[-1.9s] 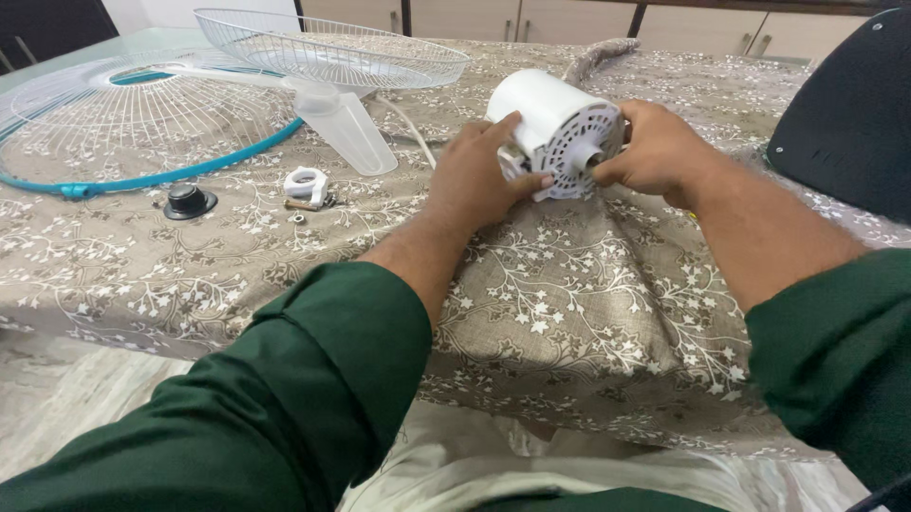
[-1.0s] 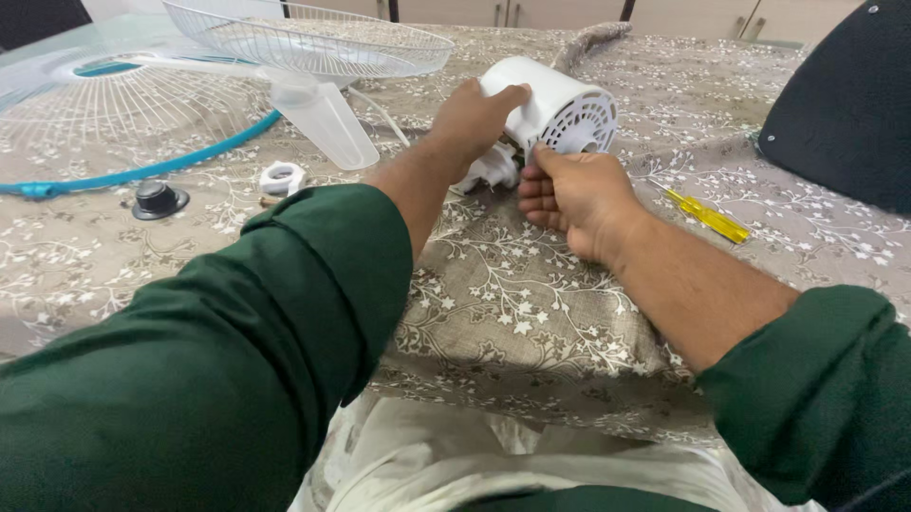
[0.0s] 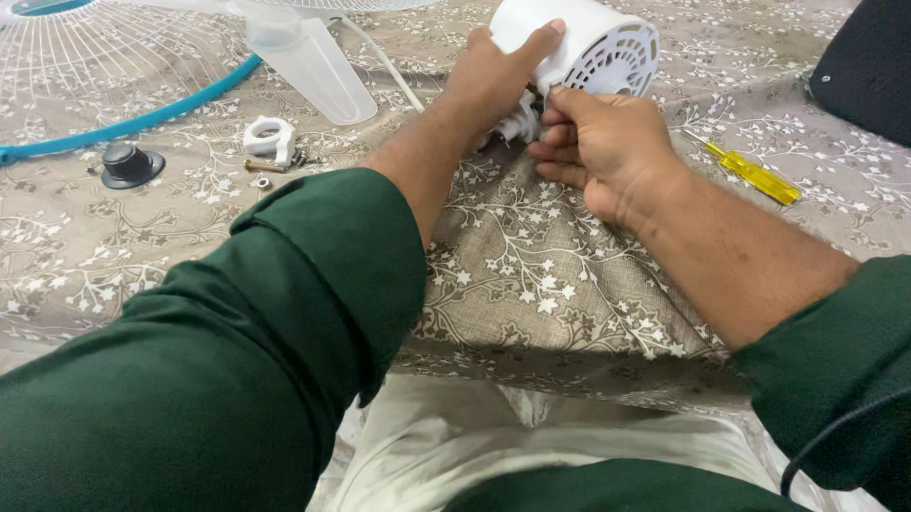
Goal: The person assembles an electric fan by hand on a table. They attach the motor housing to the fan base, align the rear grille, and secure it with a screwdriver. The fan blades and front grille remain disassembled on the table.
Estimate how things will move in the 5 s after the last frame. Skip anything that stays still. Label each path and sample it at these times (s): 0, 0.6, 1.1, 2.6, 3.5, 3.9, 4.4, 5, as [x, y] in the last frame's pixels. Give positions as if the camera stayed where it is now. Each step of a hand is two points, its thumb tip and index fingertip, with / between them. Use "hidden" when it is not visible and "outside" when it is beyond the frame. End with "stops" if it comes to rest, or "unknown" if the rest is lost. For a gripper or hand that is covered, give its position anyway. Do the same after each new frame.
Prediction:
white fan motor housing with cord: [578, 51] [560, 64] [552, 80] [559, 71] stops
left hand: [557, 34]/[497, 44] [523, 3]/[484, 10] [521, 132]/[501, 43] [514, 150]/[479, 44] [520, 141]/[493, 67] [519, 137]/[498, 76] [529, 131]/[492, 63] [514, 111]/[488, 59]
right hand: [555, 93]/[551, 122] [578, 67]/[586, 101] [580, 108]/[576, 158] [592, 132]/[603, 63] [597, 107]/[593, 87] [598, 102]/[596, 83] [588, 124]/[611, 61] [599, 68]/[625, 29]

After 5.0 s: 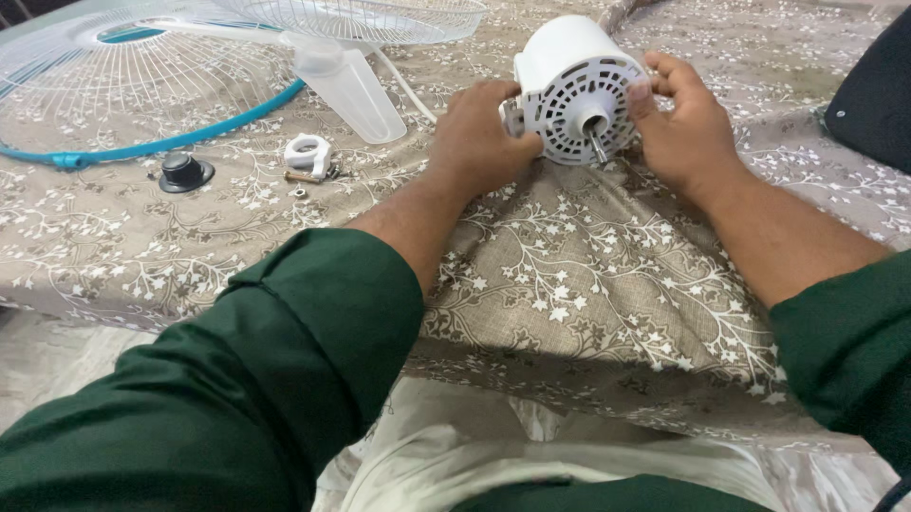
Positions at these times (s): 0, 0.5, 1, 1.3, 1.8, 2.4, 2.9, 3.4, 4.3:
white fan motor housing with cord: [581, 91] [577, 92] [575, 92] [573, 95] [558, 99] [558, 99] [558, 87] [582, 87] [572, 84]
left hand: [539, 133]/[516, 85] [549, 105]/[537, 72] [532, 155]/[500, 78] [471, 208]/[450, 161] [344, 156]/[306, 107] [346, 186]/[302, 137] [455, 155]/[456, 103] [474, 68]/[483, 64] [484, 26]/[482, 41]
right hand: [622, 93]/[649, 58] [589, 81]/[609, 46] [604, 92]/[616, 53] [627, 76]/[625, 52] [412, 183]/[416, 127] [420, 236]/[413, 181] [538, 165]/[556, 70] [563, 146]/[603, 60] [544, 162]/[613, 50]

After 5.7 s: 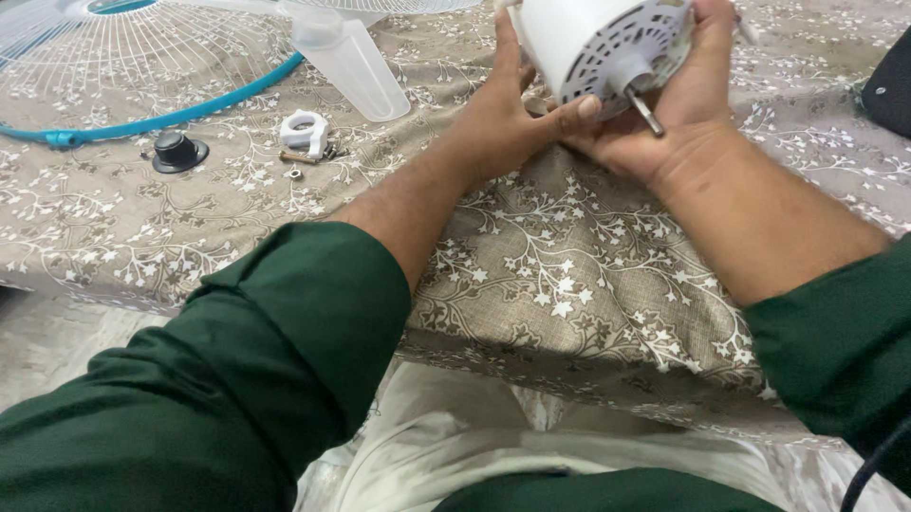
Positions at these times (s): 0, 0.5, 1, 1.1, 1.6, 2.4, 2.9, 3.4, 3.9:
white fan motor housing with cord: [605, 46] [546, 63] [551, 65] [551, 65] [559, 67] [489, 58] stops
left hand: [592, 107]/[497, 13] [522, 59]/[489, 37] [509, 62]/[496, 29] [514, 52]/[491, 13] [519, 84]/[493, 68] [437, 68]/[414, 34] [633, 22]/outside [607, 101]/[606, 115] [612, 113]/[601, 132]
right hand: outside/[564, 15] [636, 5]/[571, 73] [701, 66]/[676, 90] [718, 68]/[700, 84] [800, 84]/[774, 78] [772, 89]/[748, 87] [595, 118]/[601, 93] [645, 79]/[622, 86] [645, 94]/[637, 110]

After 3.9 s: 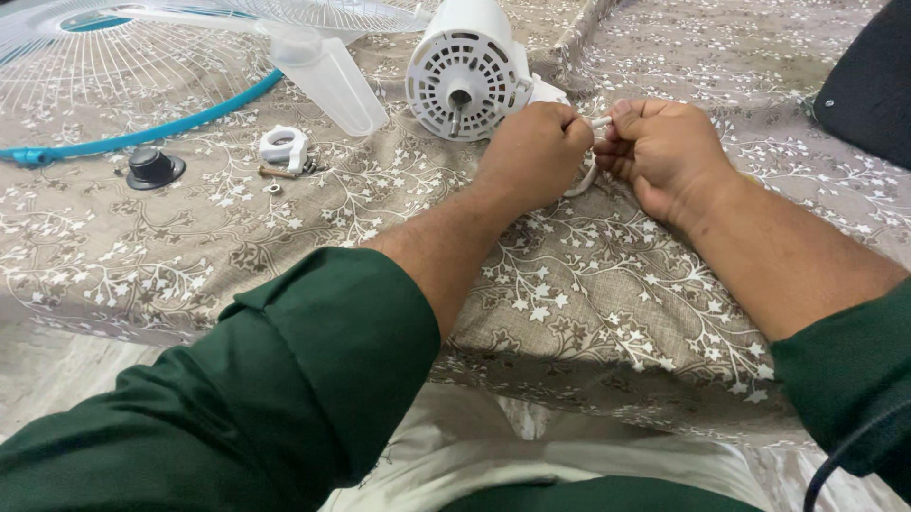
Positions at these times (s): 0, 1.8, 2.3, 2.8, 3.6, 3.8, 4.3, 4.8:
black and teal fan base: [871, 88] [871, 88] outside [751, 52] [721, 62] [730, 57] stops
yellow screwdriver: [756, 194] [756, 194] [756, 194] [756, 194] [667, 189] [648, 178] [632, 183] [638, 179]
left hand: [584, 124]/[574, 142] [575, 122]/[563, 148] [561, 106]/[552, 117] [534, 141]/[546, 84] [567, 104]/[561, 78] [596, 94]/[575, 92] [596, 100]/[589, 107] [596, 99]/[591, 117]

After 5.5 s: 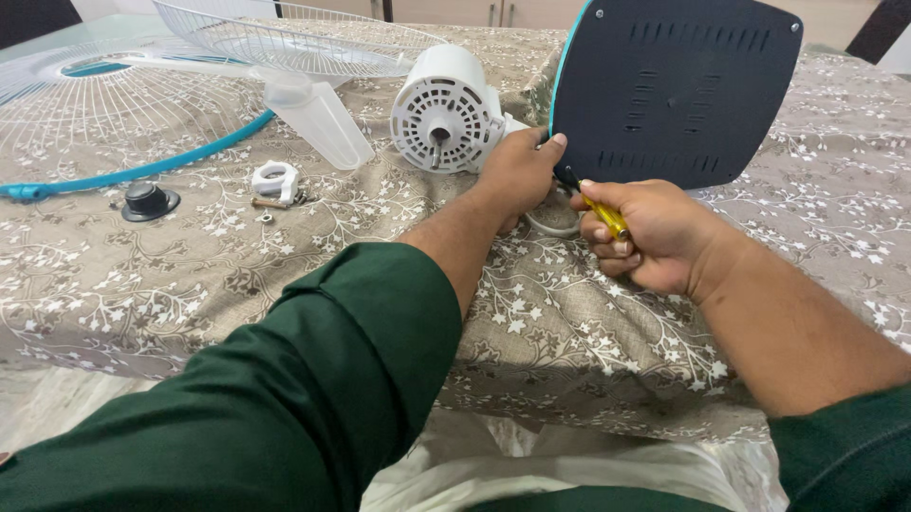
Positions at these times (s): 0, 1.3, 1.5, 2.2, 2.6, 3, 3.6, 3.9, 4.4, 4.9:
yellow screwdriver: [604, 213] [616, 209] [618, 209] [617, 223] [602, 222] [583, 208] [565, 206] [576, 191] [580, 199] [588, 201]
left hand: [562, 139]/[561, 147] [575, 128]/[559, 160] [574, 129]/[560, 164] [569, 168]/[546, 145] [581, 172]/[561, 196] [568, 171]/[554, 189] [572, 169]/[560, 187] [573, 161]/[559, 185] stops
right hand: [592, 184]/[579, 207] [591, 194]/[592, 218] [609, 182]/[601, 204] [584, 199]/[591, 200] [578, 190]/[578, 200] [608, 195]/[568, 204] [578, 186]/[559, 201] [585, 179]/[566, 192] stops

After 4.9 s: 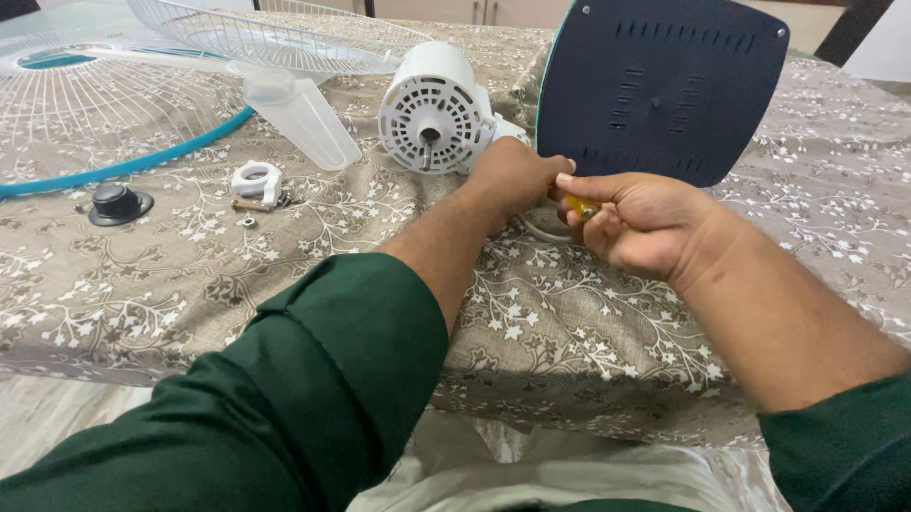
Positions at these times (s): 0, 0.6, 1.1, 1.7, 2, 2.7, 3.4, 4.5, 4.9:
yellow screwdriver: [578, 203] [561, 193] [584, 200] [593, 210] [804, 101] [772, 141] [771, 144] [764, 146] [759, 151]
left hand: [569, 165]/[548, 187] [558, 164]/[544, 184] [568, 166]/[547, 186] [549, 164]/[541, 178] [540, 175]/[548, 149] [553, 163]/[540, 157] [557, 172]/[541, 157] [554, 167]/[546, 163] [379, 132]/[375, 128]
right hand: [570, 177]/[552, 191] [586, 184]/[561, 199] [564, 184]/[559, 193] [588, 196]/[583, 200] [748, 129]/[760, 123] [711, 134]/[739, 145] [711, 137]/[738, 151] [709, 139]/[733, 156] [705, 143]/[726, 161]

